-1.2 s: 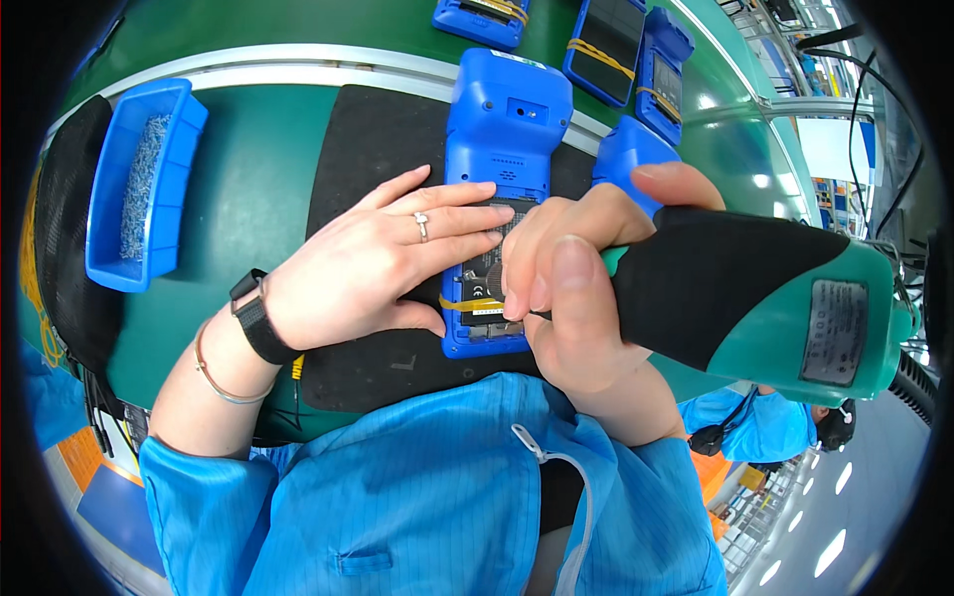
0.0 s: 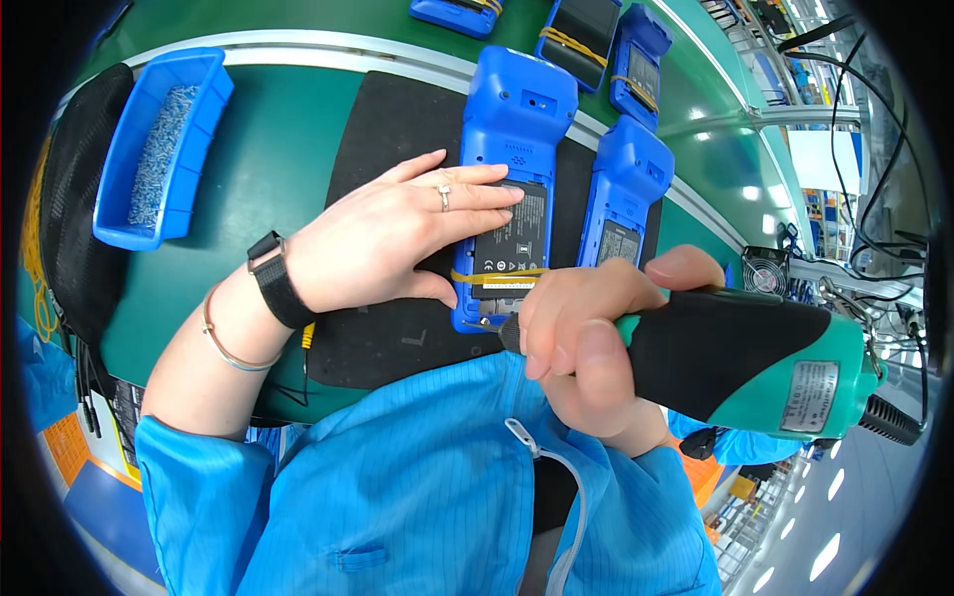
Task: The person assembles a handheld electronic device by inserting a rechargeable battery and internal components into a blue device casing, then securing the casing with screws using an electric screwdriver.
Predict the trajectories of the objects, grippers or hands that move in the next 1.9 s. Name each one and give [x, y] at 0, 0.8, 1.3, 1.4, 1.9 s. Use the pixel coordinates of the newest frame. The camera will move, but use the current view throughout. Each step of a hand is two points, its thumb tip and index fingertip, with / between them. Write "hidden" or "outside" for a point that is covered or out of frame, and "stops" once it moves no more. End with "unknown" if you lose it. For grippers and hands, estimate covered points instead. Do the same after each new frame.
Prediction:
teal and black electric screwdriver: [723, 358] [670, 404] [754, 359] [786, 360] [688, 284]
left hand: [433, 299]/[506, 219] [433, 289]/[506, 219] [430, 287]/[504, 210] [431, 292]/[499, 211] [424, 146]/[414, 79]
right hand: [569, 317]/[642, 240] [507, 335]/[528, 320] [623, 315]/[700, 261] [690, 320]/[754, 263] [636, 320]/[689, 300]

